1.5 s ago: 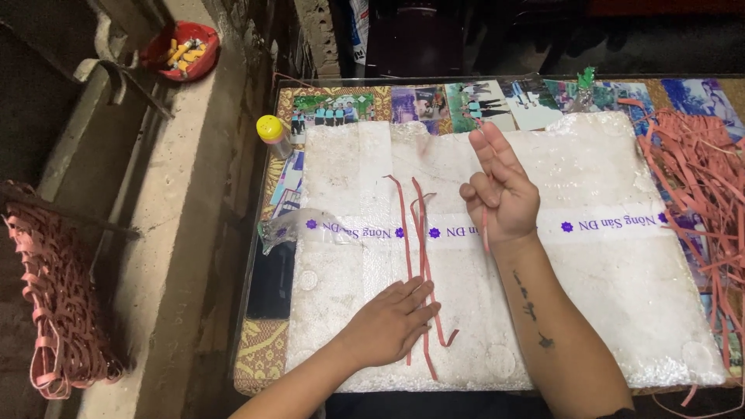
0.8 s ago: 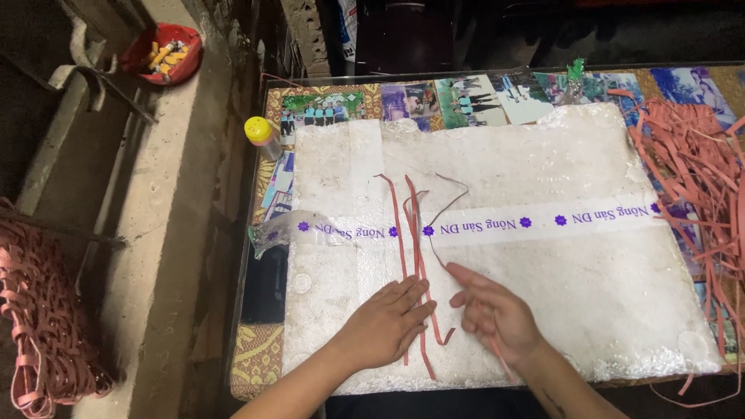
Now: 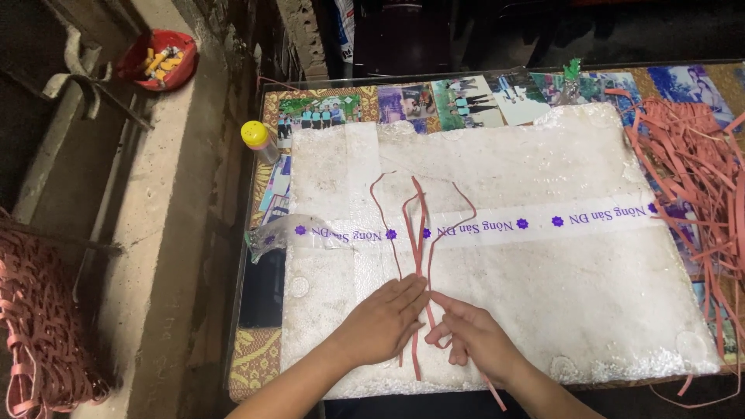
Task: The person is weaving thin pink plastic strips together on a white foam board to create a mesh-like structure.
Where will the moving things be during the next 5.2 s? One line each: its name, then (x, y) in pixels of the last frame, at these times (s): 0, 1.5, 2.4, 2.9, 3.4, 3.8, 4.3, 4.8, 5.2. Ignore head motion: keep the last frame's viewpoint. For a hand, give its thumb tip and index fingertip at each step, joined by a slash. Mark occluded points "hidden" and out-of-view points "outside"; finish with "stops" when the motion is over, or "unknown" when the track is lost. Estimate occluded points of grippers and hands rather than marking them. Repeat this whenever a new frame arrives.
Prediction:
thin pink plastic strip: (431, 291) (432, 286) (428, 283) (435, 280) (431, 267) (439, 285) (439, 293) stops
right hand: (447, 315)/(433, 294) (420, 264)/(411, 252) (426, 269)/(417, 257) (432, 262)/(429, 263) (432, 270)/(435, 272) (440, 305)/(436, 287) (447, 324)/(434, 290) (451, 317)/(433, 291) (448, 303)/(427, 287)

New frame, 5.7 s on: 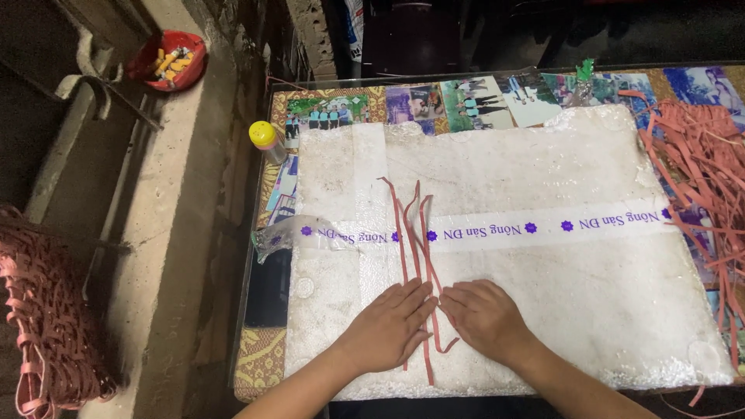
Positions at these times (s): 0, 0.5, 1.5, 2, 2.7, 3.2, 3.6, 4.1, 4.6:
thin pink plastic strip: hidden hidden hidden hidden (706, 200) outside outside (457, 287) (450, 297)
right hand: (447, 307)/(440, 299) (444, 318)/(433, 308) (444, 319)/(438, 312) (616, 268)/(614, 258) (720, 213)/(712, 193) outside outside/(730, 208) (451, 342)/(446, 321) (446, 353)/(434, 335)

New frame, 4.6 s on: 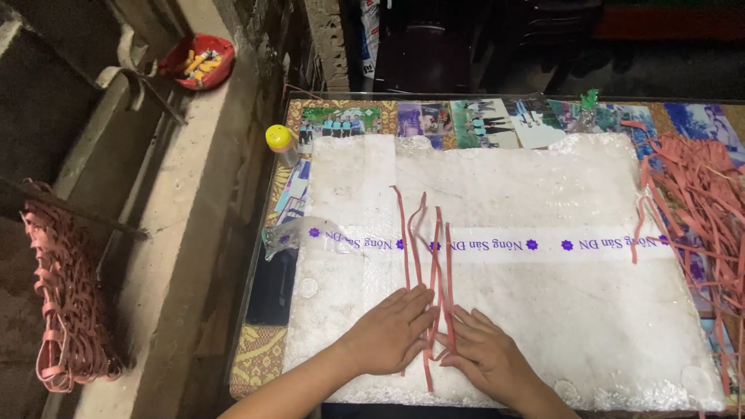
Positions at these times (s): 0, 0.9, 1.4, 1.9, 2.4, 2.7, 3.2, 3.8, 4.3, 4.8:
thin pink plastic strip: (639, 215) (639, 215) (639, 215) (639, 215) (663, 220) (664, 225) (527, 290) (525, 309) (524, 308) (514, 304)
right hand: (444, 360)/(433, 341) (435, 367)/(433, 345) (435, 368)/(432, 348) (455, 384)/(449, 338) (676, 235)/(671, 229) (677, 236)/(663, 234) (533, 301)/(520, 300) (512, 311)/(507, 298) (504, 303)/(502, 310) (468, 292)/(463, 292)

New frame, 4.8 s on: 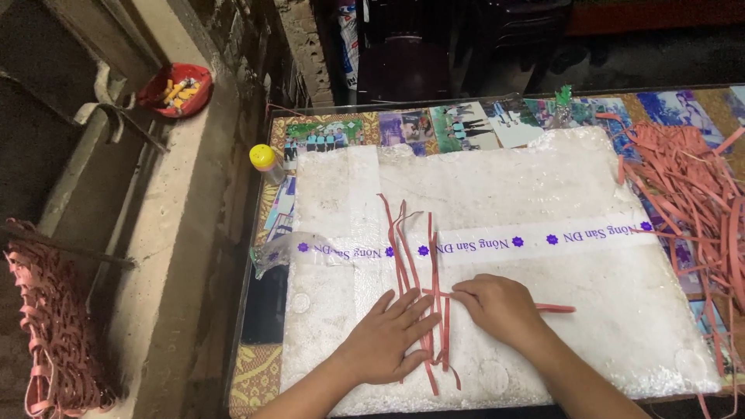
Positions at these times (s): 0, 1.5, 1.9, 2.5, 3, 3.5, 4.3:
thin pink plastic strip: (435, 286) (431, 291) (425, 292) stops
thin pink plastic strip: (501, 301) (472, 292) (465, 289) (466, 285) stops
right hand: (457, 294)/(452, 294) (454, 284)/(449, 291) (442, 276)/(437, 284) (435, 273)/(433, 282) (441, 274)/(438, 283) stops

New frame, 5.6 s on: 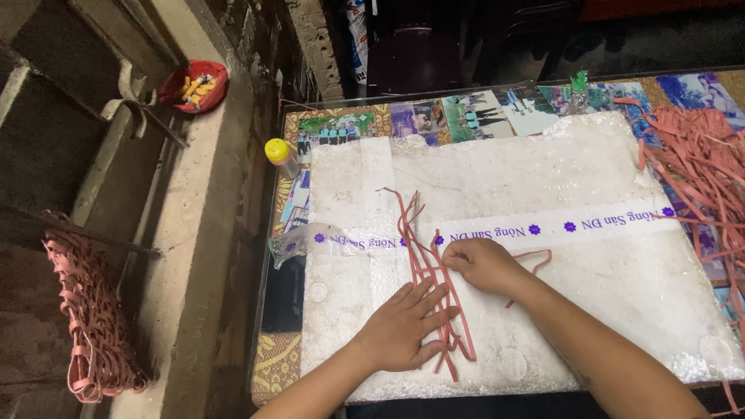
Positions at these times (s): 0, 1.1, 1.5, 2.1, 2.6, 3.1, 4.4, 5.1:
thin pink plastic strip: (454, 296) (459, 302) (460, 303) (457, 305) (472, 295) (472, 295) (465, 298) (470, 302)
thin pink plastic strip: (480, 263) (468, 257) (467, 257) (465, 262) (476, 265) (477, 271) (460, 274) (455, 279)
right hand: (449, 260)/(454, 272) (425, 264)/(436, 273) (439, 266)/(449, 271) (438, 268)/(450, 270) (457, 269)/(457, 255) (474, 270)/(471, 275) (462, 288)/(455, 276) (456, 292)/(454, 290)

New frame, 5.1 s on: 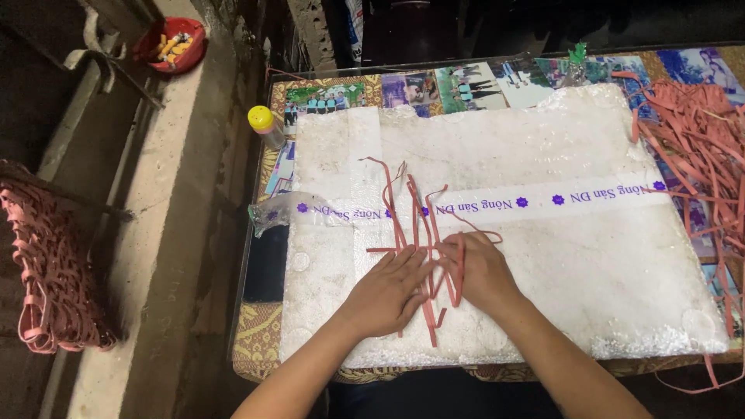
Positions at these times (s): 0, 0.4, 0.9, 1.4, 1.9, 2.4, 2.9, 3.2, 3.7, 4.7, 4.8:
right hand: (441, 260)/(439, 259) (438, 262)/(441, 264) (442, 276)/(438, 259) (435, 273)/(433, 250) (442, 268)/(435, 259) (463, 267)/(451, 258) (453, 252)/(446, 257) (449, 259)/(440, 255) (459, 268)/(446, 265) (447, 293)/(431, 279) (447, 293)/(434, 286)

